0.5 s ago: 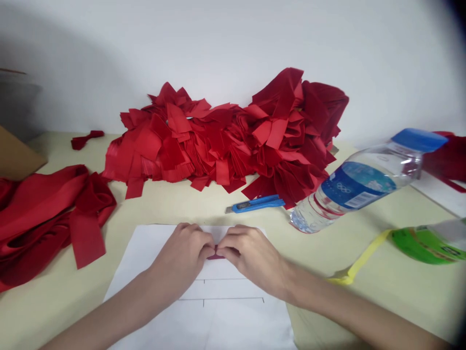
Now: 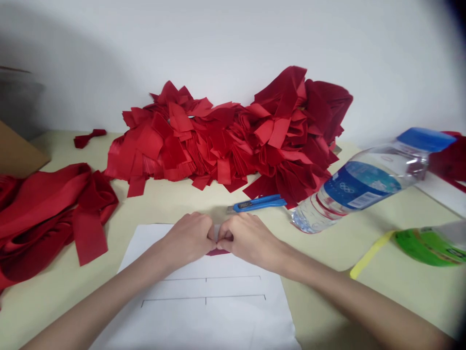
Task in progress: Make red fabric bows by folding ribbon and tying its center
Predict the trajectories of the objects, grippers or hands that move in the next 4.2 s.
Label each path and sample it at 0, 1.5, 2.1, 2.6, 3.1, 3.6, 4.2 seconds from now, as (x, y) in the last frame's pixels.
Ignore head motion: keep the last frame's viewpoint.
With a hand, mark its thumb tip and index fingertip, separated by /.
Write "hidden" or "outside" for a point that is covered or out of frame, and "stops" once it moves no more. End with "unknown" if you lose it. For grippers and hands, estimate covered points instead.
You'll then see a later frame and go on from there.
red ribbon bow: (217, 249) (216, 246) (215, 246) (215, 241) (219, 255) (215, 261) (223, 260)
left hand: (209, 244)/(203, 250) (204, 254)/(213, 256) (212, 248)/(213, 256) (214, 242)/(211, 250) (209, 254)/(206, 262) (175, 268)/(171, 267) (219, 256)/(217, 263)
right hand: (226, 243)/(225, 250) (228, 255)/(225, 253) (223, 246)/(227, 250) (220, 242)/(225, 242) (227, 251)/(227, 258) (229, 256)/(229, 260) (233, 250)/(235, 259)

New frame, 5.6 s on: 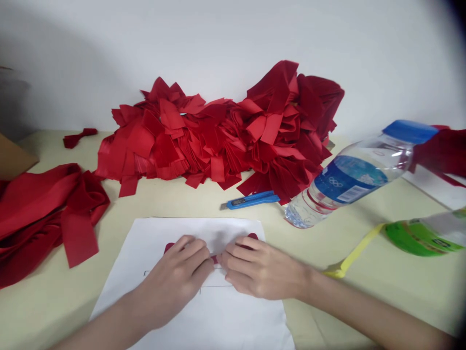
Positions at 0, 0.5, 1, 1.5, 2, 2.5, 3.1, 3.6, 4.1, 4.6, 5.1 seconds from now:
red ribbon bow: (215, 260) (215, 258) (211, 253) (197, 227) (209, 247) (211, 260) (209, 255) (194, 220) (182, 212) (213, 256) (210, 253)
left hand: (204, 264)/(208, 274) (210, 255)/(208, 266) (212, 250)/(206, 266) (202, 219)/(202, 234) (210, 239)/(211, 249) (215, 253)/(212, 268) (210, 245)/(211, 252) (193, 215)/(196, 216) (183, 209)/(185, 212) (208, 250)/(209, 261) (209, 251)/(207, 259)
right hand: (228, 274)/(229, 267) (219, 262)/(226, 260) (221, 248)/(225, 249) (249, 190)/(241, 181) (216, 218)/(219, 226) (231, 208)/(229, 200) (237, 190)/(233, 189) (202, 241)/(213, 249) (210, 243)/(208, 232) (223, 221)/(222, 203) (285, 168)/(280, 167)

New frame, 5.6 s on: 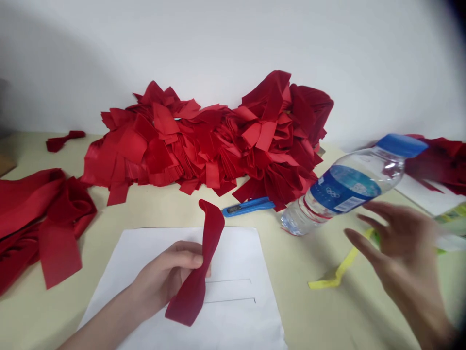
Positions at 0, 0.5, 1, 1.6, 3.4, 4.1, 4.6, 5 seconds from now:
red ribbon bow: (205, 264) (206, 266) (208, 266) (207, 264) (206, 249) (195, 232) (191, 236) (192, 239)
water bottle with blue cap: (344, 189) (338, 187) (339, 188) (339, 189) (332, 196) stops
thin red thread: hidden (296, 233) (296, 234) (294, 235) (308, 264) (198, 226) (202, 226) (199, 232)
left hand: (204, 262)/(202, 265) (204, 265)/(204, 271) (205, 266)/(204, 270) (205, 264)/(205, 266) (207, 246)/(209, 251) (194, 227)/(204, 228) (188, 232)/(193, 235) (192, 235)/(196, 235)
right hand: (342, 227)/(374, 201) (308, 226)/(315, 230) (326, 229)/(323, 230) (296, 232)/(316, 243) (354, 280)/(359, 300) (200, 223)/(198, 224) (211, 218)/(209, 224) (204, 230)/(202, 238)

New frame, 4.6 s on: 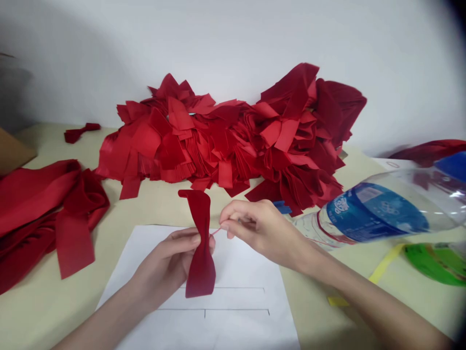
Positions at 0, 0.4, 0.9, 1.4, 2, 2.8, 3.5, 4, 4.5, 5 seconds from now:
red ribbon bow: (205, 240) (206, 244) (209, 241) (211, 242) (217, 249) (211, 250) (209, 255) (230, 324) (223, 332) (214, 256)
thin red thread: (216, 230) (214, 237) (208, 246) (210, 242) (218, 245) (220, 242) (220, 249) (219, 252) (218, 255) (218, 258)
left hand: (202, 236)/(207, 239) (206, 240)/(210, 239) (210, 236)/(212, 246) (212, 238)/(210, 249) (217, 247)/(216, 249) (212, 242)/(213, 250) (209, 248)/(215, 252) (229, 334)/(237, 302) (226, 326)/(223, 283) (214, 254)/(199, 252)
right hand: (227, 223)/(224, 229) (219, 235)/(217, 244) (215, 242)/(214, 251) (216, 239)/(217, 248) (225, 244)/(227, 250) (224, 239)/(228, 248) (221, 251)/(228, 257) (234, 316)/(230, 301) (236, 301)/(234, 316) (229, 254)/(228, 268)

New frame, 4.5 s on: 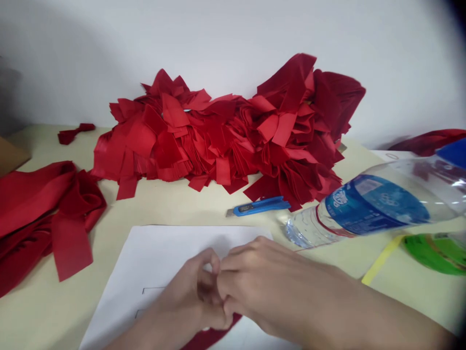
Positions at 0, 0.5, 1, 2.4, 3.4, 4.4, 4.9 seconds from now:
red ribbon bow: (222, 329) (212, 254) (207, 248) (212, 248) (206, 243) (205, 248) (204, 241)
thin red thread: (216, 253) (216, 256) (219, 250) (217, 252) (221, 239) (213, 246) (210, 232)
left hand: (226, 323)/(221, 280) (212, 252)/(196, 250) (210, 242)/(192, 247) (210, 240)/(195, 237) (204, 235)/(203, 233) (202, 240)/(204, 242) (210, 231)/(207, 240)
right hand: (235, 298)/(233, 313) (226, 251)/(226, 265) (221, 249)/(225, 258) (238, 259)/(233, 276) (226, 237)/(228, 249) (209, 247)/(200, 244) (206, 233)/(209, 246)

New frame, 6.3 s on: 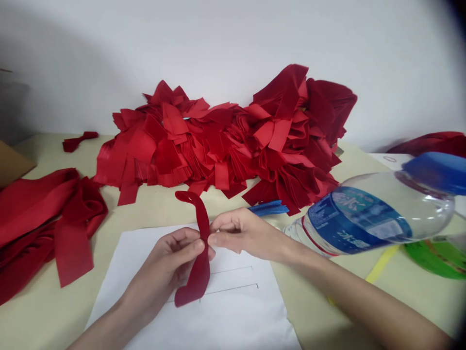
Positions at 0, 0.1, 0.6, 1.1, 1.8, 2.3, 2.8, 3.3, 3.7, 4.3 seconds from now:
red ribbon bow: (205, 242) (205, 241) (207, 246) (203, 243) (189, 233) (179, 234) (196, 235) (198, 237) (197, 234) (209, 247)
blue utility knife: (267, 208) (267, 208) (267, 208) (263, 209) (229, 230) (244, 199) (255, 210) stops
thin red thread: (209, 239) (210, 238) (212, 241) (210, 238) (207, 234) (230, 236) (255, 239) (285, 243) stops
left hand: (208, 238)/(204, 247) (207, 237)/(205, 246) (208, 240)/(214, 246) (208, 236)/(212, 254) (194, 222)/(194, 237) (188, 220)/(189, 234) (199, 228)/(208, 232) (203, 230)/(211, 221) (198, 232)/(202, 229) (208, 239)/(210, 240)
right hand: (206, 242)/(216, 249) (207, 239)/(214, 249) (208, 241)/(210, 238) (222, 219)/(216, 225) (244, 227)/(227, 235) (245, 199)/(227, 203) (208, 239)/(214, 232) (215, 228)/(211, 236) (214, 227)/(213, 233) (212, 239)/(206, 239)

